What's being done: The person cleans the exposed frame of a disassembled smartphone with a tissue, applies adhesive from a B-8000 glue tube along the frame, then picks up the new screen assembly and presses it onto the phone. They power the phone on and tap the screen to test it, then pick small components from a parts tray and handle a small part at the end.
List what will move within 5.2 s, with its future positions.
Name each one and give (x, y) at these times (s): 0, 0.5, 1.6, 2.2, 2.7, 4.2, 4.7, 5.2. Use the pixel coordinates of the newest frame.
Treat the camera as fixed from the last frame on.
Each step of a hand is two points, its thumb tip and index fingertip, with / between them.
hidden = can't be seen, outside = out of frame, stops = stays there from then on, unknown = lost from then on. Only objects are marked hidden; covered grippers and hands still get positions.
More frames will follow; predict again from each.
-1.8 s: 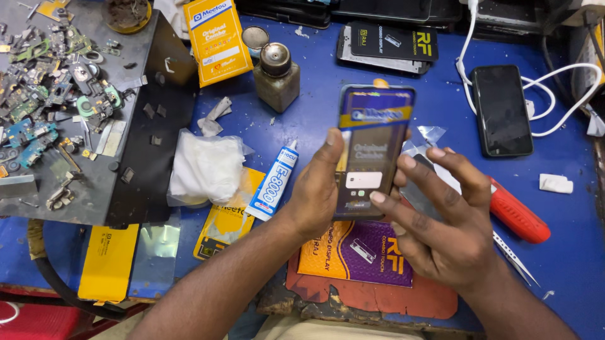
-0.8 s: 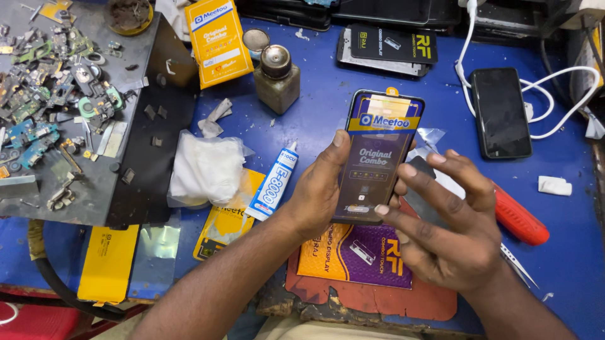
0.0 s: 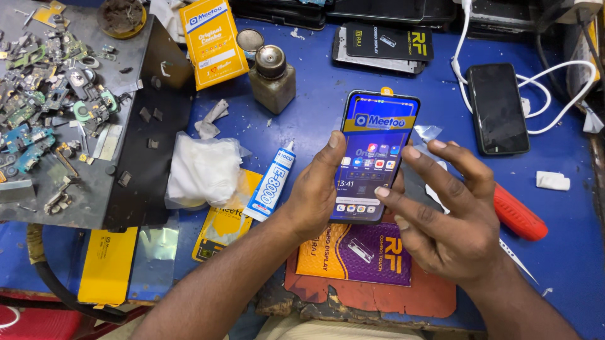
smartphone with Meetoo screen film: (372, 158) (385, 165) (368, 159) (370, 159) (372, 156) (373, 154) (372, 155) (377, 159)
left hand: (333, 132)/(391, 157) (347, 148)/(381, 168) (334, 135)/(390, 145) (335, 136)/(383, 146) (333, 136)/(379, 145) (333, 137)/(377, 145) (331, 136)/(378, 145) (337, 138)/(383, 151)
right hand: (399, 208)/(381, 194) (384, 214)/(370, 188) (400, 199)/(391, 176) (387, 213)/(376, 188) (389, 205)/(379, 179) (381, 215)/(371, 184) (380, 219)/(363, 199) (388, 204)/(392, 166)

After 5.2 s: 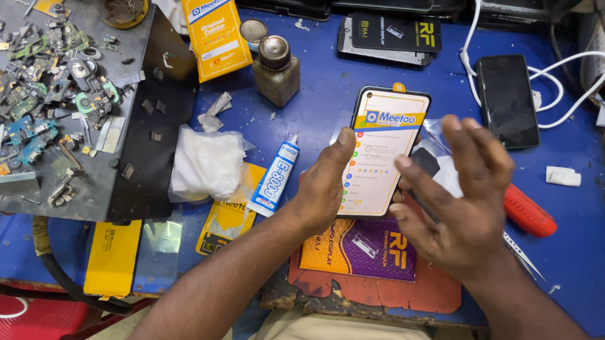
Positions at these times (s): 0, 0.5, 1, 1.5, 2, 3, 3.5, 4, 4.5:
smartphone with Meetoo screen film: (383, 153) (380, 152) (380, 152) (386, 163) (362, 144) (367, 145) (374, 150) (374, 151) (368, 144)
left hand: (342, 132)/(389, 145) (340, 128)/(399, 145) (340, 131)/(393, 145) (346, 146)/(388, 160) (316, 118)/(392, 127) (321, 121)/(395, 130) (331, 133)/(383, 142) (331, 133)/(387, 144) (321, 121)/(395, 131)
right hand: (393, 199)/(399, 160) (401, 196)/(408, 160) (398, 194)/(405, 158) (380, 206)/(378, 168) (413, 185)/(420, 154) (408, 192)/(412, 164) (387, 203)/(388, 167) (388, 202)/(386, 167) (409, 189)/(414, 159)

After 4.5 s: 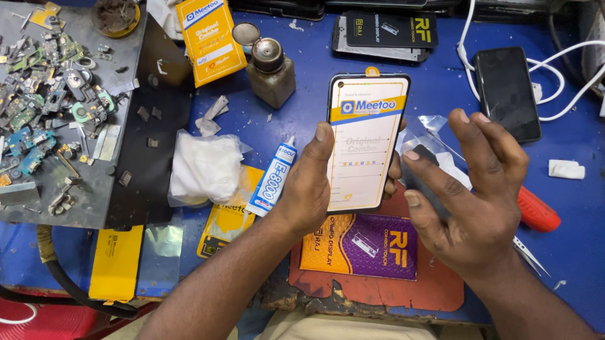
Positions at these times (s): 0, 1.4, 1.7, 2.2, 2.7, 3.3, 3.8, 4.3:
smartphone with Meetoo screen film: (364, 144) (344, 136) (340, 136) (347, 143) (353, 145) (422, 192) (410, 215) (409, 220)
left hand: (315, 122)/(392, 129) (301, 109)/(373, 111) (295, 112)/(367, 102) (304, 122)/(375, 112) (313, 130)/(377, 116) (375, 191)/(386, 170) (376, 200)/(402, 175) (371, 200)/(404, 178)
right hand: (407, 188)/(411, 157) (457, 137)/(425, 112) (412, 156)/(377, 162) (380, 179)/(355, 174) (380, 179)/(361, 175) (424, 199)/(438, 178) (393, 236)/(406, 211) (392, 239)/(407, 214)

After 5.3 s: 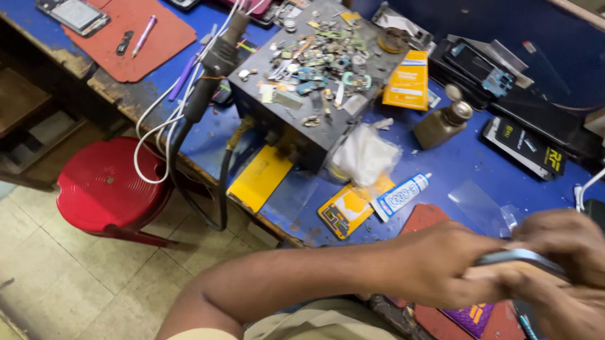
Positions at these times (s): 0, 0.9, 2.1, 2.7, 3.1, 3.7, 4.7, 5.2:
smartphone with Meetoo screen film: (518, 267) (315, 259) (330, 237) (323, 240) (325, 243) (327, 241) (314, 244) (317, 238)
left hand: (502, 291)/(505, 273) (323, 259)/(343, 241) (330, 243)/(351, 232) (322, 244)/(346, 235) (324, 250)/(345, 237) (327, 246)/(348, 235) (314, 243)/(339, 236) (320, 237)/(343, 229)
right hand: (503, 266)/(517, 249) (363, 195)/(361, 181) (396, 97)/(395, 84) (373, 109)/(368, 87) (364, 83)/(360, 60) (371, 46)/(364, 28) (408, 32)/(408, 23) (374, 116)/(355, 96)

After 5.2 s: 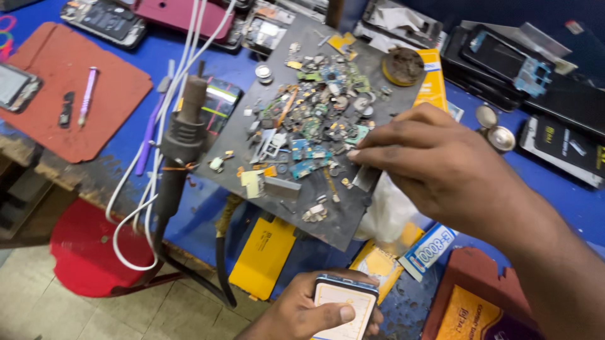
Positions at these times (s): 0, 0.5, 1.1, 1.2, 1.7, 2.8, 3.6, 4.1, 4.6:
smartphone with Meetoo screen film: (342, 310) (349, 308) (378, 316) (380, 317) (381, 314) (361, 311) (359, 307) (364, 307) (366, 307)
left hand: (347, 314)/(369, 288) (354, 311)/(378, 286) outside/(409, 315) (388, 339)/(413, 313) (390, 337)/(412, 310) (371, 334)/(390, 304) (369, 328)/(390, 299) stops
right hand: (390, 168)/(364, 149) (348, 159)/(328, 146) (359, 147)/(340, 128) (352, 155)/(328, 133) (353, 151)/(314, 141) (329, 145)/(296, 144) (326, 147)/(292, 143) (312, 159)/(279, 147) (307, 194)/(316, 171)

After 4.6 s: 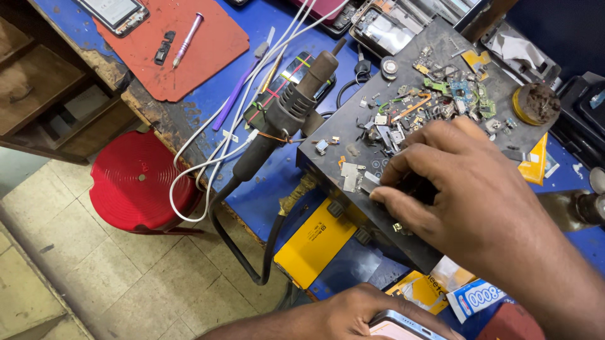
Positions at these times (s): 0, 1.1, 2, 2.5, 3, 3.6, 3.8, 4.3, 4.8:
smartphone with Meetoo screen film: (402, 330) (398, 335) (390, 322) (391, 314) (390, 314) (387, 318) (385, 318) (382, 318) (372, 323)
green camera lens cover: hidden hidden (485, 158) (485, 158) (485, 158) (485, 158) (485, 158) (521, 146) hidden
grey rectangular metal shield: (371, 183) hidden (364, 157) stops
left hand: outside/(429, 331) outside/(426, 331) (393, 335)/(421, 321) (389, 329)/(415, 313) (384, 330)/(413, 312) (386, 331)/(410, 315) (384, 332)/(410, 312) (382, 331)/(408, 312) (376, 336)/(401, 321)
right hand: (384, 201)/(399, 181) (485, 155)/(498, 141) (483, 169)/(456, 149) (488, 169)/(459, 150) (493, 156)/(464, 136) (479, 183)/(480, 153) (477, 185)/(482, 156) (505, 165)/(522, 151) (511, 171)/(522, 151)

